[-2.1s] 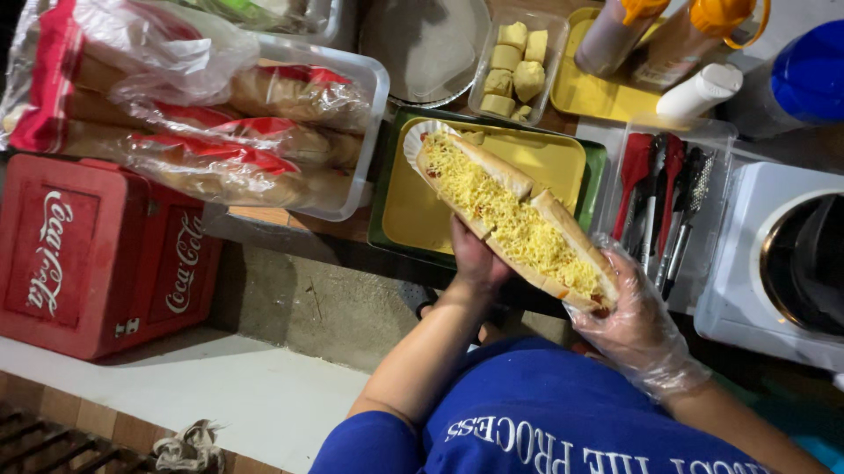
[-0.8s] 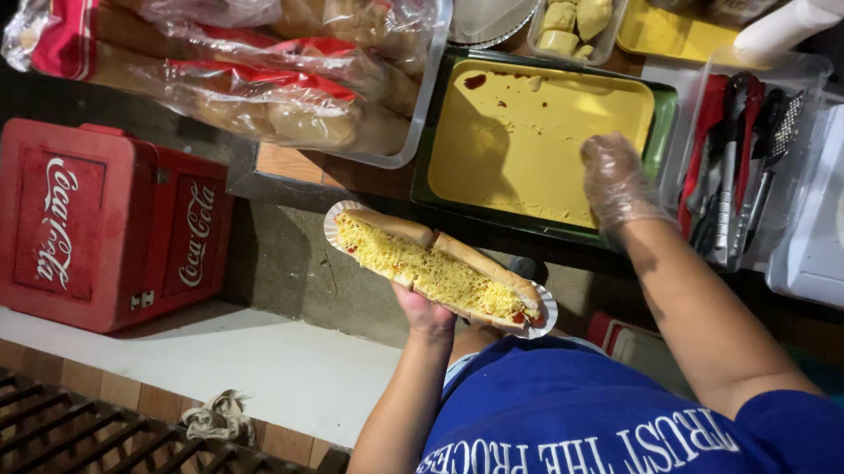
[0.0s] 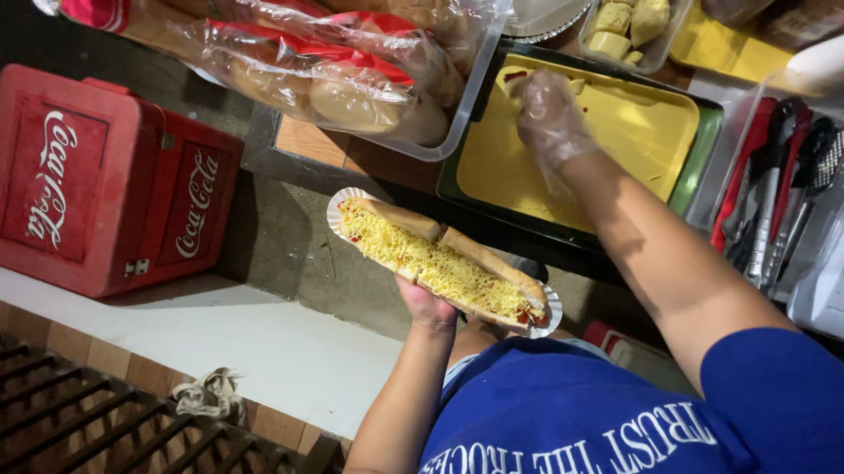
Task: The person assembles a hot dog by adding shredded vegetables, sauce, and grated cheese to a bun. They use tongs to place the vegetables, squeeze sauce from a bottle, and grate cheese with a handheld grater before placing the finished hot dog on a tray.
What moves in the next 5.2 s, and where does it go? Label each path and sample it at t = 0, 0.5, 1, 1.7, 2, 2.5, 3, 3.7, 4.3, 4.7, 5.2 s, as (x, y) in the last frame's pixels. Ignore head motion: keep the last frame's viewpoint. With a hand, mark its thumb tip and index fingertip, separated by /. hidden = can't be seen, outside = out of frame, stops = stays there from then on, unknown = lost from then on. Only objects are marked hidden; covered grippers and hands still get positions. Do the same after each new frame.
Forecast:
cheese-topped hot dog in paper holder: (442, 263) (435, 257) (437, 255) (470, 256) (468, 260) (481, 260) (536, 243) (572, 216) (589, 194) (541, 216) (508, 212)
large yellow tray with cheese crumbs: (576, 147) (576, 147) (576, 147) (576, 147) (576, 147) (576, 147) (576, 147) (576, 147) (576, 147) (576, 147) (591, 138)
left hand: (393, 253)/(426, 226) (388, 247)/(422, 221) (392, 242)/(426, 220) (423, 237)/(462, 217) (421, 239)/(458, 220) (432, 244)/(473, 222) (496, 219)/(534, 198) (526, 183)/(570, 164) (546, 164)/(583, 137) (482, 183)/(525, 153) (447, 166)/(502, 142)
right hand: (524, 122)/(514, 122) (533, 188)/(513, 190) (554, 204)/(543, 201) (582, 207)/(571, 199) (608, 233)/(553, 227) (595, 214)/(592, 211) (563, 207)/(537, 201) (606, 177)/(610, 167) (662, 185)/(655, 144) (639, 163)/(641, 154) (650, 143)/(657, 136)

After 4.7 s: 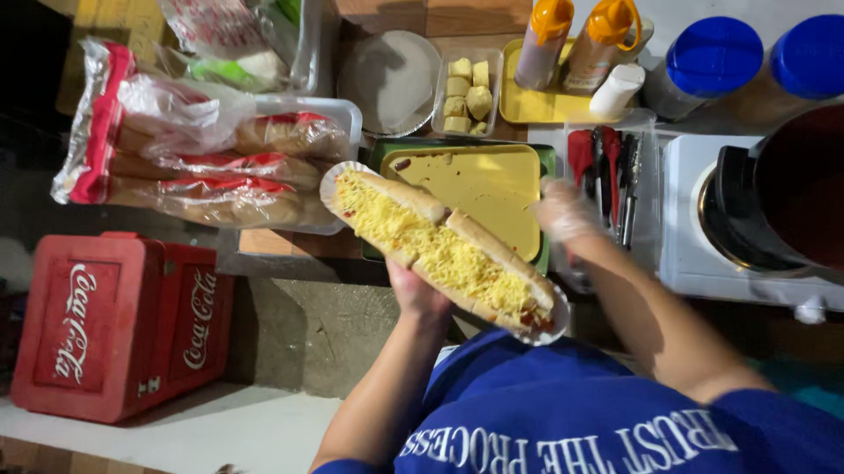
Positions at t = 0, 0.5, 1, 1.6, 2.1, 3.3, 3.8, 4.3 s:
cheese-topped hot dog in paper holder: (443, 253) (413, 255) (393, 233) (405, 230) (409, 230) (463, 224) (458, 216) (462, 213)
large yellow tray with cheese crumbs: (462, 204) (468, 187) (552, 201) outside outside hidden hidden hidden
left hand: (389, 239)/(418, 210) (356, 232)/(393, 206) (350, 200)/(389, 187) (363, 195)/(403, 185) (366, 201)/(405, 188) (427, 215)/(449, 200) (400, 197)/(422, 184) (397, 189)/(417, 184)
right hand: (537, 195)/(538, 187) (542, 177)/(549, 170) (643, 231)/(662, 210) outside outside (544, 260)/(537, 247) (541, 243)/(537, 236) (527, 253)/(539, 231)

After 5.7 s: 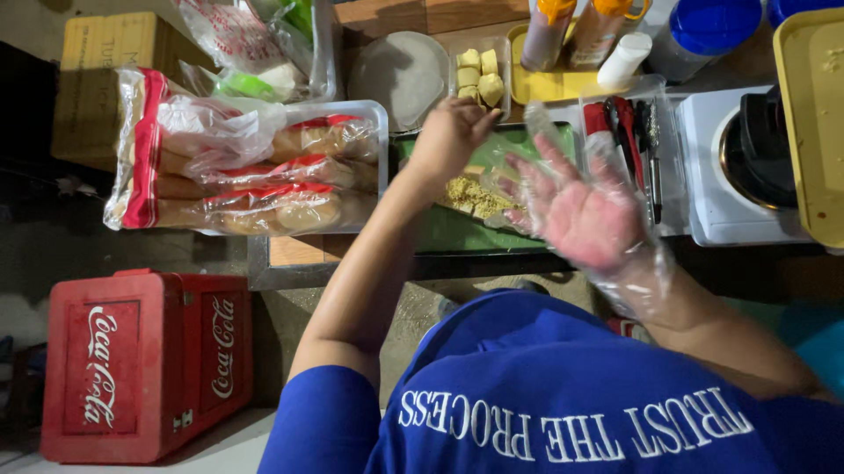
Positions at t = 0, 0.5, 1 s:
left hand: (498, 120)/(490, 124) (539, 133)/(524, 139) (599, 132)/(584, 131)
right hand: (595, 148)/(531, 138) (588, 195)/(539, 183) (603, 242)/(636, 182)

